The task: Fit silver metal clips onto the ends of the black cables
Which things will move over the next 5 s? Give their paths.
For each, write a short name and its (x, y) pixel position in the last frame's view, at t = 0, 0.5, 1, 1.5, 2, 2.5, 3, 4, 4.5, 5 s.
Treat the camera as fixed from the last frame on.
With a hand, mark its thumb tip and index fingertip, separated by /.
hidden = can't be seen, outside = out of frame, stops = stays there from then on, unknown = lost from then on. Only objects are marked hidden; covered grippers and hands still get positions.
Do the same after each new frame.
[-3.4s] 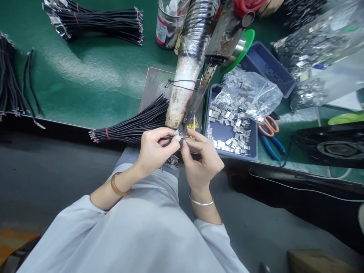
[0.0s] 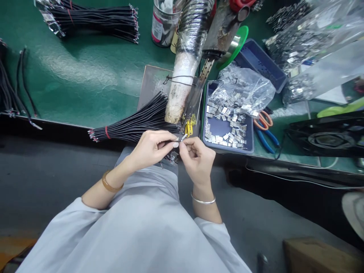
silver metal clip: (180, 140) (180, 138) (181, 131) (181, 131) (181, 131) (181, 132) (175, 147) hidden hidden hidden
silver metal clip: hidden hidden hidden hidden hidden hidden hidden (238, 117) (187, 138) (181, 140)
left hand: (176, 143)/(179, 146) (175, 139)/(179, 143) (176, 133)/(181, 138) (176, 132)/(180, 137) (176, 132)/(180, 137) (176, 133)/(179, 139) (175, 150)/(175, 153) (170, 137)/(169, 139) (176, 141)/(176, 144) (178, 143)/(179, 146)
right hand: (180, 143)/(179, 150) (190, 142)/(191, 142) (183, 135)/(182, 139) (183, 135)/(182, 139) (183, 133)/(182, 137) (182, 136)/(179, 139) (245, 141)/(255, 127) (235, 119)/(235, 124) (189, 141)/(188, 145) (184, 142)/(180, 143)

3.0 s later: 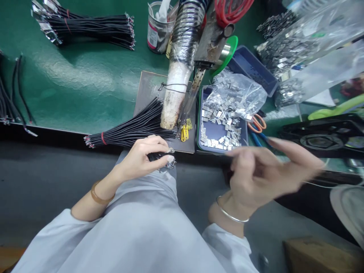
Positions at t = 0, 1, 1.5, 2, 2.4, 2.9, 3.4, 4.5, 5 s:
silver metal clip: hidden (232, 122) (183, 143) (178, 144) (173, 141) (176, 143) (178, 142) (178, 136) (178, 136)
left hand: (172, 155)/(171, 158) (166, 142)/(166, 144) (172, 146)/(173, 149) (175, 148)/(176, 151) (172, 146)/(169, 154) (174, 147)/(174, 151) (174, 144)/(173, 150) (175, 139)/(177, 143) (175, 139)/(177, 144)
right hand: (238, 146)/(247, 133) (230, 123)/(230, 129) (185, 146)/(184, 150) (180, 147)/(176, 148) (175, 144)/(174, 145) (190, 147)/(189, 148) (182, 148)/(182, 151) (180, 142)/(180, 146) (180, 142)/(179, 146)

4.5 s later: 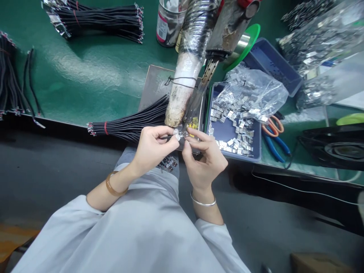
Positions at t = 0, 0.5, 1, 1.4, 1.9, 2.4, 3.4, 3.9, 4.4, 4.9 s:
right hand: (184, 141)/(183, 146) (184, 141)/(183, 146) (198, 144)/(200, 142) (184, 140)/(183, 145) (184, 143)/(184, 148) (185, 143)/(184, 149) (185, 141)/(184, 148) (184, 140)/(183, 145) (185, 141)/(185, 147) (183, 143)/(182, 149)

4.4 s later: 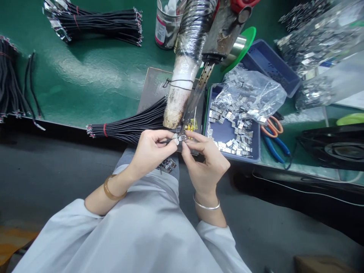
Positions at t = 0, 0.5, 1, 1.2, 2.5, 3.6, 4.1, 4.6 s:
silver metal clip: (181, 138) (181, 139) (183, 147) (180, 143) (180, 137) (179, 136) (180, 138) (176, 166)
left hand: (178, 143)/(182, 146) (177, 143)/(181, 146) (176, 149)/(182, 152) (175, 148)/(174, 152) (179, 140)/(180, 145) (178, 140)/(184, 141) (177, 142)/(184, 142) (161, 145)/(159, 142)
right hand: (183, 143)/(183, 148) (182, 145)/(181, 151) (188, 139)/(192, 145) (184, 144)/(185, 149) (183, 143)/(180, 147) (183, 141)/(180, 145) (184, 144)/(181, 150) unknown

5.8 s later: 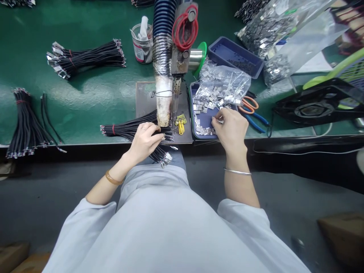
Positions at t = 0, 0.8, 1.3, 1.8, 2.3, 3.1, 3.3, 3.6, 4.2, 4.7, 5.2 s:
silver metal clip: (219, 120) (174, 135) (173, 136) (173, 135) (174, 134) (173, 130) (173, 131) (173, 132) (172, 135) (175, 134) (173, 142)
left hand: (161, 135)/(164, 137) (172, 138)/(169, 142) (172, 139)/(171, 143) (172, 138)/(170, 142) (171, 136)/(171, 139) (170, 133)/(173, 136) (170, 133)/(173, 137) (170, 134)/(174, 136) (170, 137)/(173, 138) (171, 136)/(174, 138) (169, 145)/(169, 149)
right hand: (213, 119)/(214, 121) (176, 137)/(175, 140) (175, 138)/(172, 140) (178, 137)/(175, 139) (178, 139)/(178, 142) (176, 135)/(175, 138) (176, 135)/(175, 139) (176, 134)/(175, 138) (203, 135)/(204, 132) (179, 137)/(177, 140) (180, 140)/(178, 144)

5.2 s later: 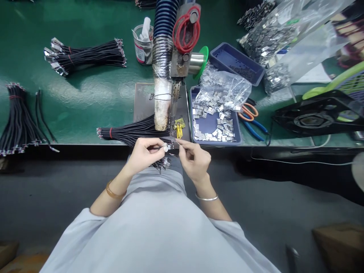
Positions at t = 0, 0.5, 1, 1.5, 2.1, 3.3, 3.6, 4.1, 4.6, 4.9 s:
silver metal clip: (170, 146) (171, 140) (171, 137) (171, 143) (169, 144) (170, 136) (172, 139) (159, 149) hidden hidden
silver metal clip: hidden hidden hidden hidden hidden hidden hidden hidden (216, 124) (202, 136)
left hand: (166, 149)/(166, 154) (168, 143)/(168, 147) (168, 140)/(171, 142) (168, 145)/(168, 149) (165, 147)/(170, 151) (167, 138)/(169, 143) (167, 141)/(170, 145) (160, 148)/(160, 152) (163, 142)/(165, 144) (165, 145)/(169, 147)
right hand: (177, 145)/(175, 149) (175, 143)/(173, 146) (174, 141)/(173, 145) (174, 145)/(172, 148) (171, 147)/(170, 149) (174, 141)/(173, 147) (175, 143)/(174, 148) (228, 128)/(228, 131) (219, 123)/(221, 123) (202, 132)/(207, 137)

